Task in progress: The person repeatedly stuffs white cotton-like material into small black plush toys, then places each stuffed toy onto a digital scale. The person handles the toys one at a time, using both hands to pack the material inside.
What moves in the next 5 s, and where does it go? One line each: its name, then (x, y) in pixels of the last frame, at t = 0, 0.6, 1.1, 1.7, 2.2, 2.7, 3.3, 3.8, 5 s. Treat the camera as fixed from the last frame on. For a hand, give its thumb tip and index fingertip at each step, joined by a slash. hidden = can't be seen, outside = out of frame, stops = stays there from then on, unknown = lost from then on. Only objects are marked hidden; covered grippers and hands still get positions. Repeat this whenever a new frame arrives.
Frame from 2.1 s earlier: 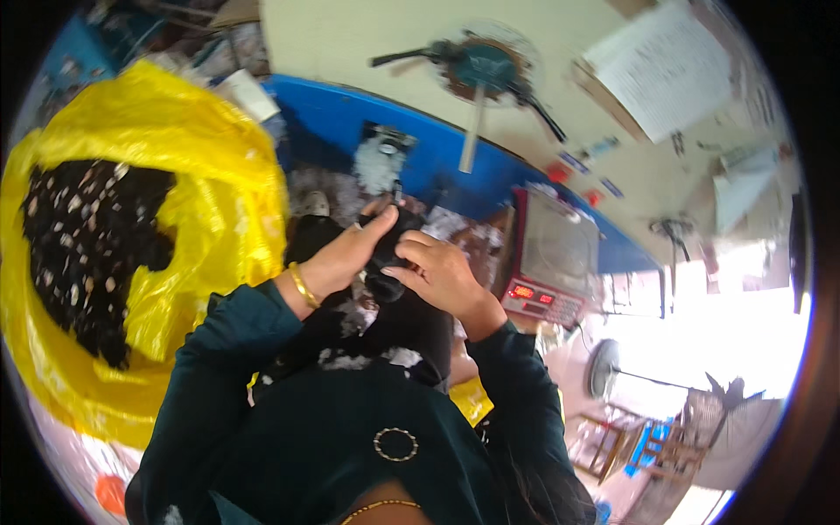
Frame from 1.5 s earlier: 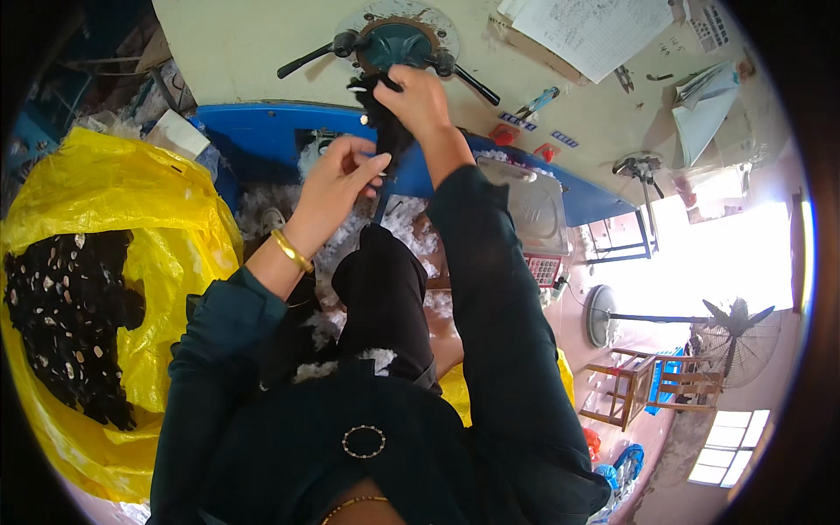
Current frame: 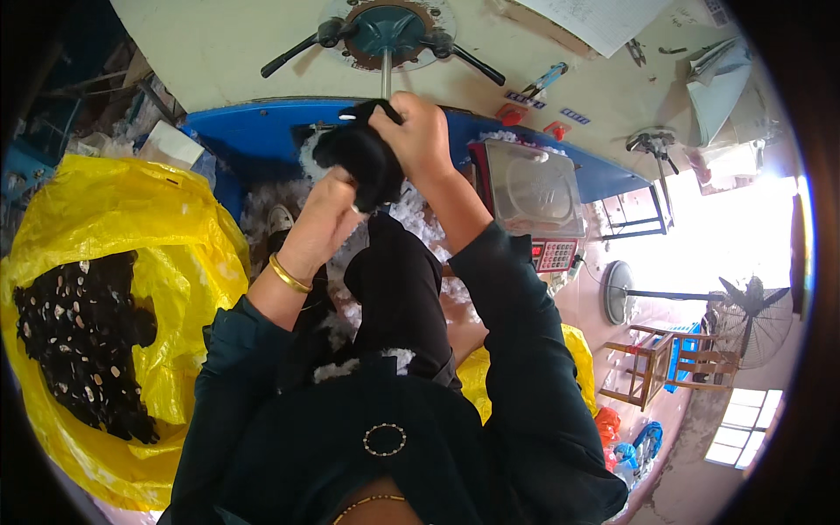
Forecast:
black plush toy: (364, 157) (375, 143) (372, 165) (411, 175) (408, 176) (362, 153) (524, 203) (530, 201) hidden
black plush toy: hidden hidden hidden hidden hidden hidden hidden (123, 259) (154, 240)
left hand: (350, 160)/(375, 151) (377, 178)/(369, 158) (342, 167)/(347, 147) (400, 184)/(373, 169) (397, 177)/(384, 165) (347, 156)/(336, 134) (232, 231)/(238, 222) (137, 257)/(111, 259) (155, 257)/(155, 238)
right hand: (373, 115)/(393, 121) (383, 119)/(402, 126) (382, 132)/(409, 146) (421, 148)/(413, 146) (406, 176)/(395, 129) (352, 175)/(385, 110) (523, 190)/(532, 185) (585, 211)/(581, 220) (427, 272)/(423, 248)

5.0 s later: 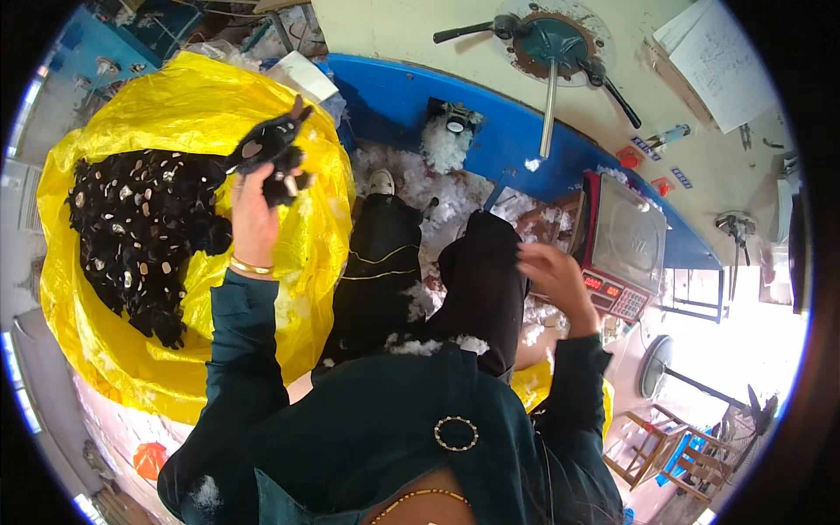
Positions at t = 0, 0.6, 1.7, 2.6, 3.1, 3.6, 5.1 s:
black plush toy: (270, 152) (429, 172) (492, 157) (485, 115) (473, 138) (495, 120) (508, 161)
left hand: (267, 168)/(271, 151) (448, 189)/(431, 145) (490, 135)/(496, 133) (474, 111)/(488, 122) (508, 171)/(495, 155) (516, 108)/(509, 117) (485, 147)/(494, 134)
right hand: (524, 272)/(526, 249) (437, 220)/(451, 189) (510, 137)/(523, 146) (510, 86)/(519, 93) (507, 111)/(517, 116) (515, 93)/(524, 98) (532, 137)/(548, 156)

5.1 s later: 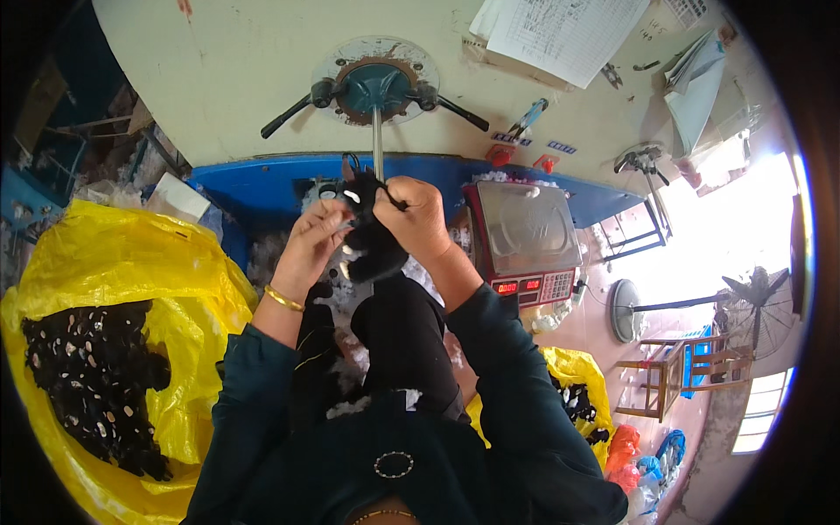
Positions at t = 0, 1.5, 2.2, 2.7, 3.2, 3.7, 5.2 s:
black plush toy: (370, 226) (374, 200) (518, 240) (520, 238) (385, 310) hidden hidden
tuft of white stuffing: hidden hidden hidden hidden (333, 288) (305, 312) hidden
left hand: (339, 227)/(345, 209) (380, 221)/(365, 191) (293, 277)/(302, 276) (275, 298)/(287, 296) (349, 289)/(356, 286) (175, 337)/(161, 328) (326, 290)/(324, 310)
right hand: (379, 198)/(400, 210) (381, 225)/(381, 165) (515, 236)/(526, 226) (560, 226)/(570, 236) (396, 342)/(366, 266) (582, 370)/(576, 360) (368, 270)/(378, 284)

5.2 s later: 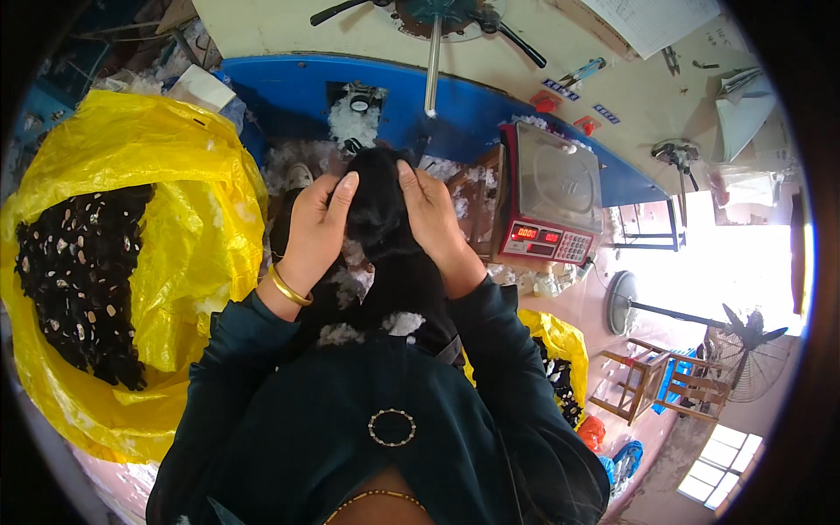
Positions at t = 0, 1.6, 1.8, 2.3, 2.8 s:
black plush toy: (377, 199) (420, 80) (419, 96) (407, 76) (400, 85)
left hand: (351, 177)/(343, 201) (433, 129)/(408, 103) (427, 154)/(402, 124) (424, 108)/(419, 117) (427, 94)/(428, 92)
right hand: (399, 168)/(404, 187) (419, 45)/(436, 54) (423, 62)/(441, 73) (426, 41)/(437, 56) (419, 50)/(434, 66)

